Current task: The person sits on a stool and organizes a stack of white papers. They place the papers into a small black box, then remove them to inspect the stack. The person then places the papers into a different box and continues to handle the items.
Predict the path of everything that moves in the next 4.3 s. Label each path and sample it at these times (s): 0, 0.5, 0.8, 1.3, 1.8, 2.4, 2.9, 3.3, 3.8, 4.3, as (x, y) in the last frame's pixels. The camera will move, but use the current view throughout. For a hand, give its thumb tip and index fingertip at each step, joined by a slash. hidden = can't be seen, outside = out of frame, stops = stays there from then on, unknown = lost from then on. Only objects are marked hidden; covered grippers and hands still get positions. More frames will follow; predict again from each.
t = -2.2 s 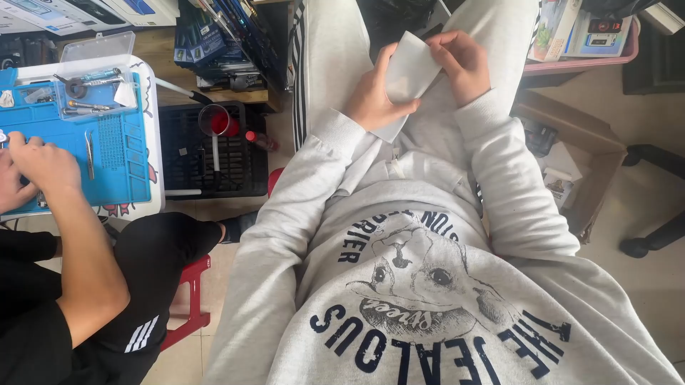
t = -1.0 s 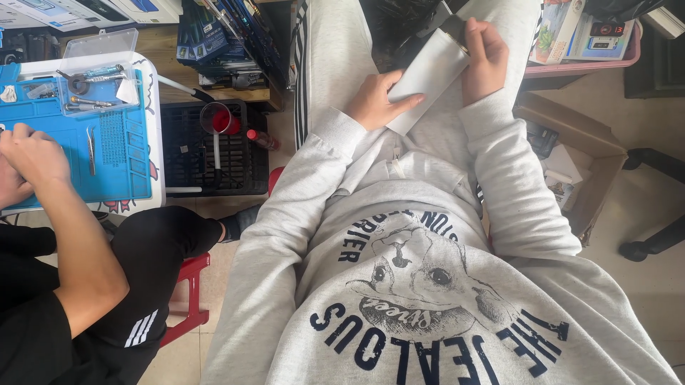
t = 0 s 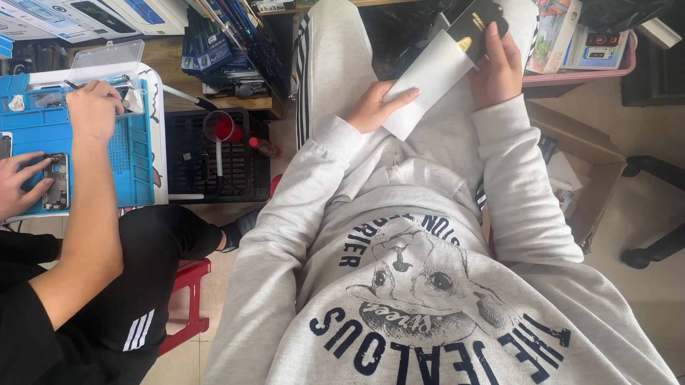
white paper sleeve: (426, 83) (398, 52) (399, 81) (398, 119) (391, 115) (389, 111) (390, 117) (389, 121) (386, 118) (383, 110)
black screen protector with gold logo: (475, 29) (491, 17) (459, 36) (432, 60) (417, 58) (408, 51) (415, 60) (413, 65) (414, 59) (403, 51)
left hand: (417, 93)/(400, 108) (382, 59)/(393, 59) (394, 62)/(410, 81) (400, 66)/(434, 89) (387, 57)/(425, 76) (377, 52)/(414, 68) (385, 56)/(415, 80) (387, 59)/(417, 85) (383, 57)/(415, 73) (372, 51)/(402, 56)
right hand: (491, 25)/(484, 26) (534, 19)/(524, 15) (502, 23)/(500, 48) (464, 36)/(450, 23) (457, 40)/(467, 4) (427, 66)/(402, 54) (419, 70)/(402, 42) (424, 61)/(422, 27) (441, 49)/(407, 55) (411, 88)/(391, 80)

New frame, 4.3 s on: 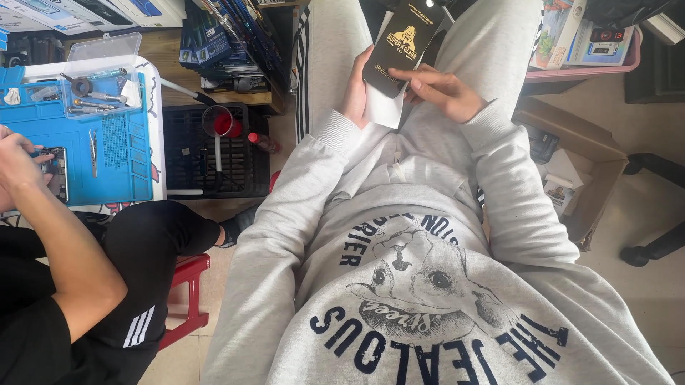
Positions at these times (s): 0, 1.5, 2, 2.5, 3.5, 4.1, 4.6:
white paper sleeve: (384, 105) (386, 109) (388, 111) (393, 97) (406, 93) (395, 90) (404, 89)
black screen protector with gold logo: (405, 45) (409, 46) (414, 49) (426, 54) (447, 32) hidden hidden
left hand: (373, 45)/(404, 50) (377, 48)/(411, 56) (380, 49)/(418, 63) (392, 57)/(392, 53) (407, 69)/(387, 89) (398, 61)/(401, 71) (406, 81)/(409, 71)
right hand: (413, 83)/(392, 74) (409, 94)/(389, 93) (448, 41)/(468, 0) (442, 47)/(448, 42) (465, 32)/(472, 27) (426, 58)/(425, 56) (425, 52)/(413, 54)

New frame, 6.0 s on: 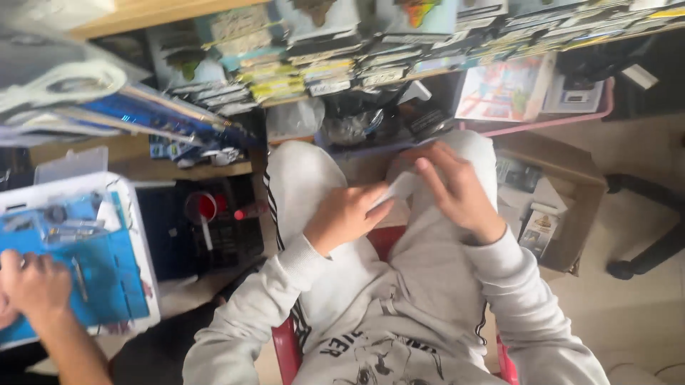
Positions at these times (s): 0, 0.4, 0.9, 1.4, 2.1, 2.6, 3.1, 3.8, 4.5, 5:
white paper sleeve: (397, 190) (391, 152) (380, 157) (384, 152) (387, 151) (385, 151) (386, 165) (369, 146) (433, 155) (439, 158)
stack of white paper sleeves: (512, 209) (512, 209) (512, 209) (512, 209) (497, 216) (519, 206) (646, 173) (459, 128) (455, 118) (433, 118)
left hand: (392, 202)/(383, 200) (390, 151)/(370, 163) (378, 158)/(365, 171) (385, 149)/(371, 168) (390, 147)/(378, 163) (389, 148)/(376, 161) (388, 158)/(382, 154) (354, 146)/(348, 136) (383, 170)/(379, 148) (433, 201)/(406, 145)
right hand: (415, 160)/(405, 162) (525, 157)/(522, 168) (478, 234)/(484, 229) (482, 222)/(486, 197) (485, 236)/(481, 221) (495, 226)/(506, 215) (634, 177)/(637, 156) (485, 135)/(500, 124) (477, 137)/(489, 117) (465, 137)/(467, 118)

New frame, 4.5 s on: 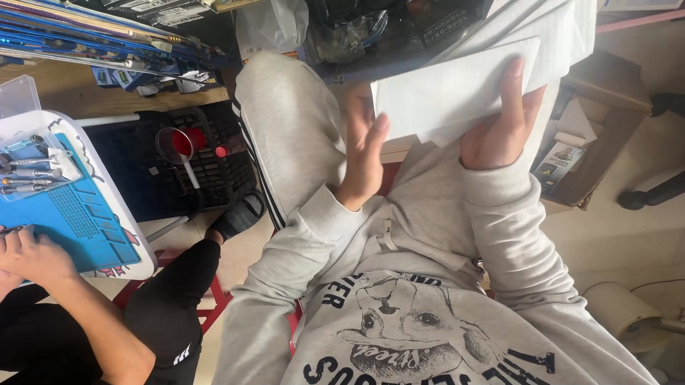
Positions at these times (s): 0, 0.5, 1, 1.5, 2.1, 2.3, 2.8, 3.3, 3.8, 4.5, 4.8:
stack of white paper sleeves: (514, 53) (484, 75) (404, 117) (395, 144) (387, 158) (367, 140) (365, 126) (383, 129) (431, 153) (442, 151) (440, 155)
small black printed box: (557, 165) (557, 165) (557, 165) (557, 165) (557, 165) (557, 165) (557, 165) (557, 165) (558, 154) (541, 151) (573, 143)
left hand: (384, 113)/(381, 80) (445, 149)/(417, 77) (419, 116)/(411, 98) (399, 159)/(387, 113) (389, 110)/(405, 75) (347, 91)/(361, 62) (335, 83)/(352, 66) (363, 90)/(369, 64) (428, 120)/(429, 105) (445, 127)/(435, 116) (442, 126)/(438, 119)
right hand: (517, 62)/(538, 29) (500, 63)/(506, 31) (402, 107)/(433, 66) (405, 106)/(438, 44) (389, 127)/(390, 76) (412, 130)/(387, 90) (406, 162)/(377, 137) (426, 172)/(404, 150) (528, 151)/(543, 154) (514, 159)/(554, 167) (552, 147)/(580, 151)

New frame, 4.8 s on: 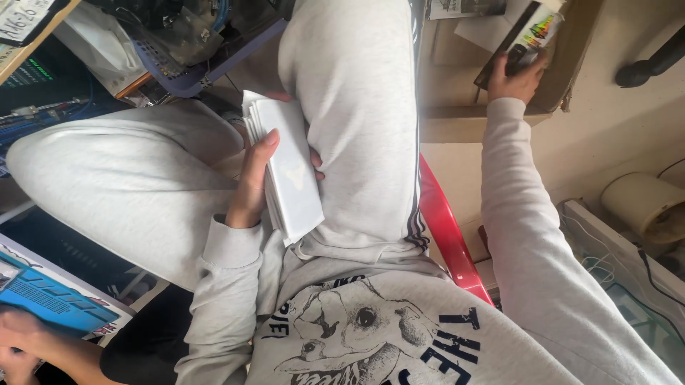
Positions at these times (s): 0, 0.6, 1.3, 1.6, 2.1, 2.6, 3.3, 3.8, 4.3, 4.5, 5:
stack of white paper sleeves: (284, 166) (93, 163) outside outside outside outside outside outside outside outside outside
small black printed box: (528, 41) (372, 23) (178, 139) (175, 149) (177, 155) (189, 159) (189, 161) (185, 153) (187, 152) (182, 153) (219, 153)
left hand: (273, 131)/(292, 110) outside outside outside outside outside (24, 148)/outside (30, 141)/outside (55, 151)/outside (12, 147)/outside (32, 151)/outside
right hand: (505, 54)/(542, 47) (418, 12)/(393, 49) (190, 192)/(158, 119) (181, 206)/(149, 131) (174, 206)/(144, 133) (189, 212)/(150, 136) (189, 214)/(151, 145) (180, 208)/(150, 132) (189, 203)/(150, 135) (185, 208)/(148, 138) (221, 202)/(157, 104)

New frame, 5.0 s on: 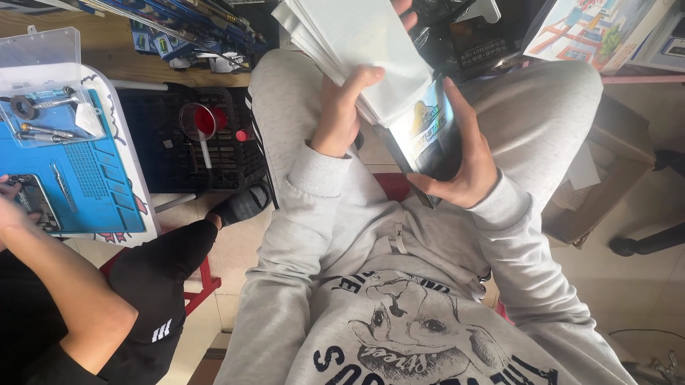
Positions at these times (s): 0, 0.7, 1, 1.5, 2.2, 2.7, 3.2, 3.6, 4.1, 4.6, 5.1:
stack of white paper sleeves: (359, 51) (327, 62) (253, 89) (331, 158) (340, 157) (332, 151) (332, 147) (330, 138) (303, 134) (292, 128) (292, 127)
small black printed box: (428, 139) (415, 141) (415, 122) (426, 118) (435, 121) (433, 119) (432, 119) (421, 123) (396, 151) stops
left hand: (387, 68)/(403, 23) (357, 94)/(369, 35) (283, 155)/(315, 112) (339, 187)/(328, 186) (354, 176)/(343, 179) (336, 145)/(356, 181) (332, 162)/(345, 184) (324, 179)/(337, 167) (269, 143)/(327, 108) (250, 125)/(324, 103) (277, 118)/(322, 90)
right hand: (410, 173)/(452, 87) (399, 180)/(433, 102) (407, 153)/(445, 83) (421, 132)/(442, 89) (428, 134)/(438, 93) (427, 138)/(431, 89) (430, 140)/(426, 92) (417, 151)/(445, 76) (396, 191)/(398, 112) stops

